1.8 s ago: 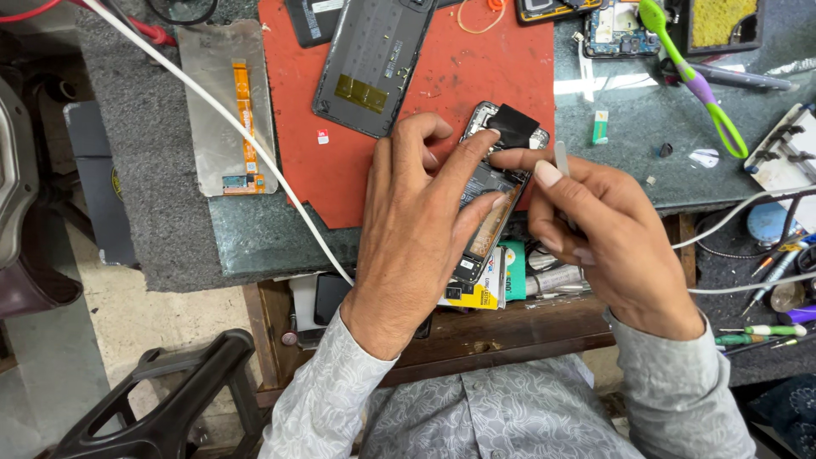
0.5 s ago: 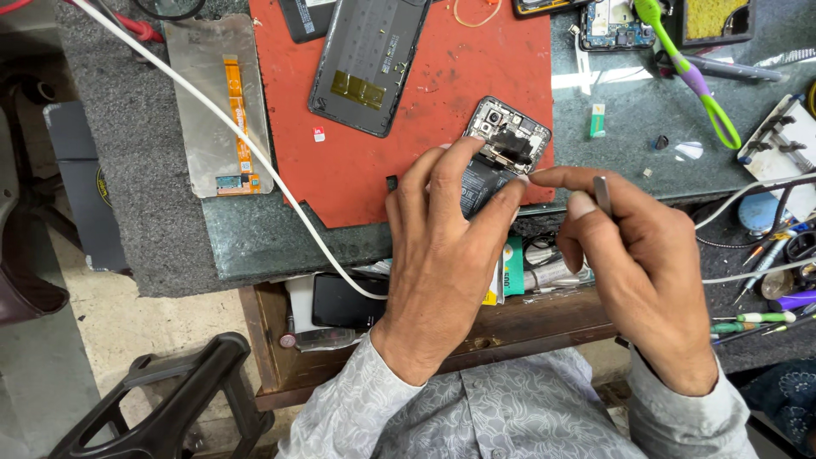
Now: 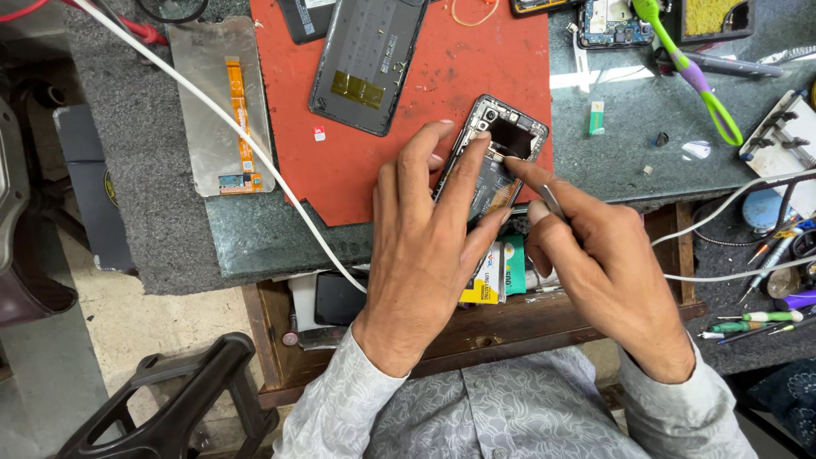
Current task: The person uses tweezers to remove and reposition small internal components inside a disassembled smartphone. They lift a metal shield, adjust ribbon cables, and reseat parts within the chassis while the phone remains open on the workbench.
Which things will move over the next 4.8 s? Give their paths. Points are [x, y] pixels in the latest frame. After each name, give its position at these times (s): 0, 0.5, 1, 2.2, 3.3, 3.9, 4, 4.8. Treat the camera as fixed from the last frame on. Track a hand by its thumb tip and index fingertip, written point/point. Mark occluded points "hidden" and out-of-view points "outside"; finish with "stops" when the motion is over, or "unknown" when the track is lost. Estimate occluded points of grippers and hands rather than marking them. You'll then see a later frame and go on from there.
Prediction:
opened smartphone with exposed internals: [482, 185] [481, 186] [478, 188] [480, 183] [494, 268] [485, 265] [485, 265] [480, 268]
metal tweezers: [561, 214] [517, 225] [574, 181] [633, 181] [691, 259] [670, 278] [653, 290] [655, 279]
left hand: [502, 217]/[480, 140] [492, 218]/[469, 130] [504, 220]/[464, 131] [498, 222]/[429, 136] [513, 263]/[489, 197] [508, 267]/[476, 201] [505, 271]/[471, 198] [486, 269]/[465, 196]
right hand: [538, 212]/[515, 163] [513, 233]/[504, 157] [548, 177]/[512, 160] [650, 114]/[572, 135] [628, 248]/[659, 233] [605, 256]/[641, 241] [594, 261]/[611, 253] [593, 256]/[639, 240]

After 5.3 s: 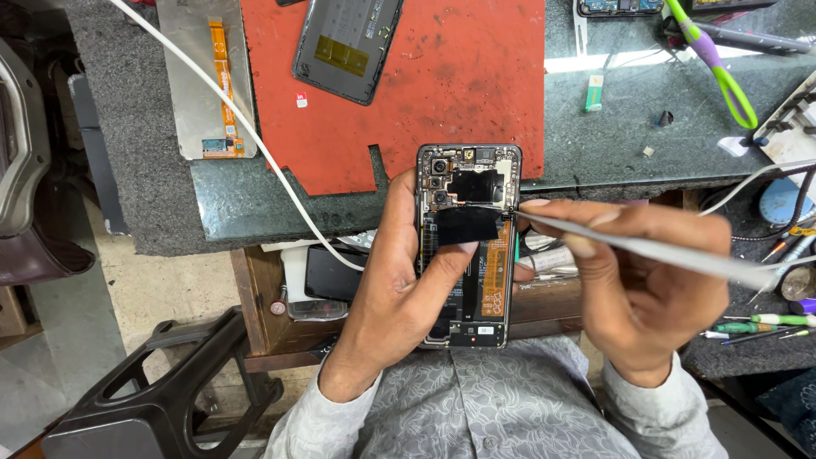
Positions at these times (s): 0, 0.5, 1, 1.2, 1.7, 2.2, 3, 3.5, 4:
opened smartphone with exposed internals: [465, 245] [471, 253] [459, 277] [447, 301] [460, 340] [461, 344] [457, 351] [466, 347] [468, 347]
metal tweezers: [641, 246] [633, 206] [608, 232] [583, 260] [612, 236] [633, 258] [566, 293] [561, 223] [595, 263]
left hand: [466, 240]/[456, 170] [464, 239]/[470, 175] [456, 265]/[420, 158] [444, 292]/[417, 195] [446, 333]/[442, 249] [425, 319]/[447, 264] [425, 314]/[450, 276] [431, 314]/[460, 272] [437, 330]/[460, 299]
right hand: [586, 221]/[624, 206] [599, 208]/[627, 193] [575, 236]/[598, 225] [558, 267]/[572, 249] [606, 257]/[572, 253] [600, 267]/[580, 265] [519, 295]/[519, 288] [534, 256]/[534, 237] [555, 280]/[564, 265]

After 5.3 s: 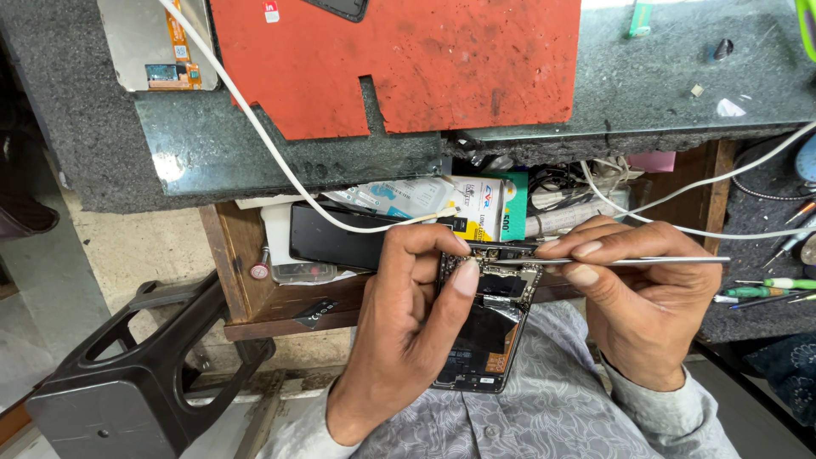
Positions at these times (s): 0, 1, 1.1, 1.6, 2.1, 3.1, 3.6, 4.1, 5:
opened smartphone with exposed internals: [482, 317] [476, 313] [473, 313] [465, 313] [468, 314] hidden hidden [476, 266] [509, 294]
metal tweezers: [608, 261] [662, 263] [681, 237] [558, 240] [555, 238] hidden hidden [555, 167] [599, 214]
left hand: [466, 272]/[456, 246] [459, 254]/[469, 233] [456, 255]/[466, 232] [448, 253]/[454, 232] [440, 249]/[455, 241] [548, 299]/[559, 275] [481, 214]/[487, 195] [426, 217]/[443, 203] [522, 256]/[496, 218]
right hand: [578, 267]/[594, 263] [646, 265]/[647, 247] [655, 257]/[635, 233] [502, 265]/[501, 228] [510, 270]/[500, 239] unknown

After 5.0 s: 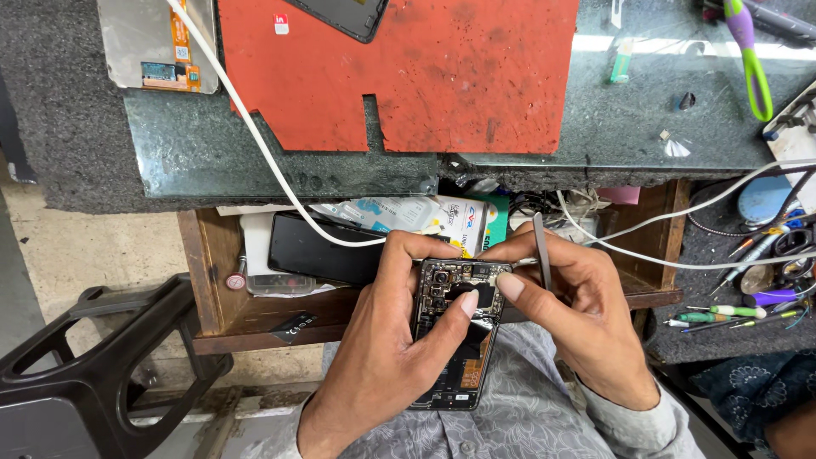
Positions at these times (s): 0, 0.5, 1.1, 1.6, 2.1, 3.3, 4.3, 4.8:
metal tweezers: [543, 259] [536, 264] [547, 265] [550, 268] [550, 269] [552, 274] [550, 275] [543, 274]
left hand: [469, 298]/[446, 257] [461, 295]/[438, 262] [432, 313]/[446, 237] [446, 315]/[445, 230] [448, 310]/[447, 227] [426, 304]/[433, 230] [428, 308]/[428, 235] [427, 316]/[426, 260]

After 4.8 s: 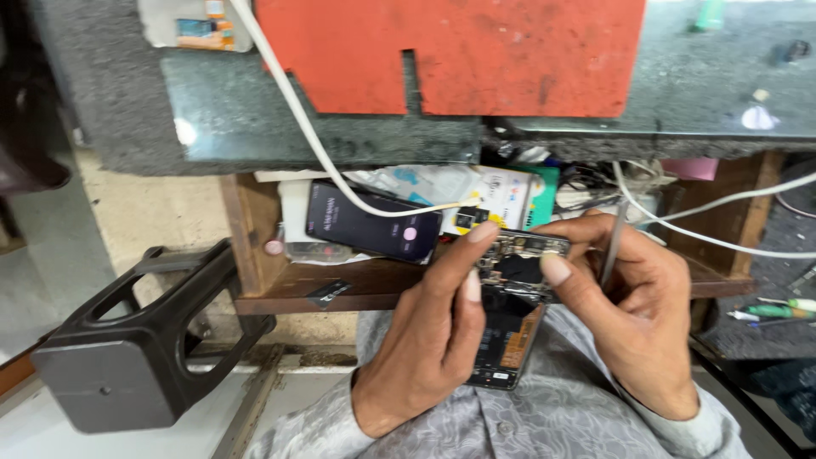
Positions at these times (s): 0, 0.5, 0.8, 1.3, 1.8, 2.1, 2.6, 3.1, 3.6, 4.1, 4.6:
opened smartphone with exposed internals: [501, 310] [511, 302] [509, 300] [506, 300] [509, 298] [508, 297] [501, 301] [501, 280] [504, 275] stops
left hand: [478, 289]/[482, 229] [469, 272]/[450, 189] [466, 278]/[449, 191] [475, 271]/[435, 176] [500, 276]/[501, 201] [500, 272]/[516, 233] [498, 271]/[523, 222] [514, 273]/[499, 215] [521, 258]/[499, 195] [524, 253]/[501, 212] [530, 259]/[499, 209]
right hand: [552, 264]/[545, 239] [561, 257]/[557, 226] [561, 254]/[557, 226] [560, 256]/[557, 225] [560, 255]/[557, 223] [558, 258]/[557, 226] [560, 258]/[554, 231] [563, 275]/[551, 239] [570, 265]/[559, 226] [545, 254]/[553, 231] [549, 259]/[556, 237]

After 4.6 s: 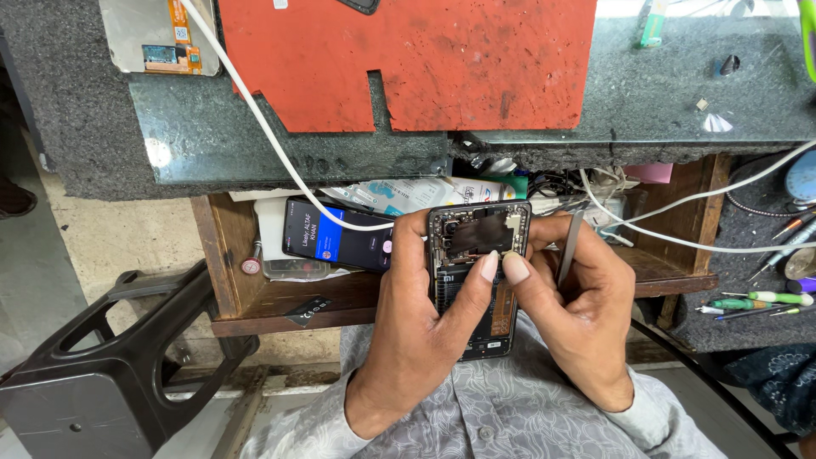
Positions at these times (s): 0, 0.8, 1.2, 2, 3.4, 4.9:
opened smartphone with exposed internals: [474, 282] [474, 282] [476, 278] [470, 278] [463, 273] [178, 220]
metal tweezers: [567, 255] [560, 250] [561, 248] [545, 231] [543, 232] [404, 286]
left hand: [490, 263]/[457, 217] [482, 266]/[455, 213] [477, 271]/[454, 208] [476, 270]/[447, 195] [449, 256]/[434, 196] [146, 242]/[87, 163]
right hand: [511, 262]/[516, 240] [512, 260]/[518, 244] [509, 254]/[519, 237] [497, 253]/[510, 226] [491, 248]/[505, 229] [416, 296]/[393, 266]

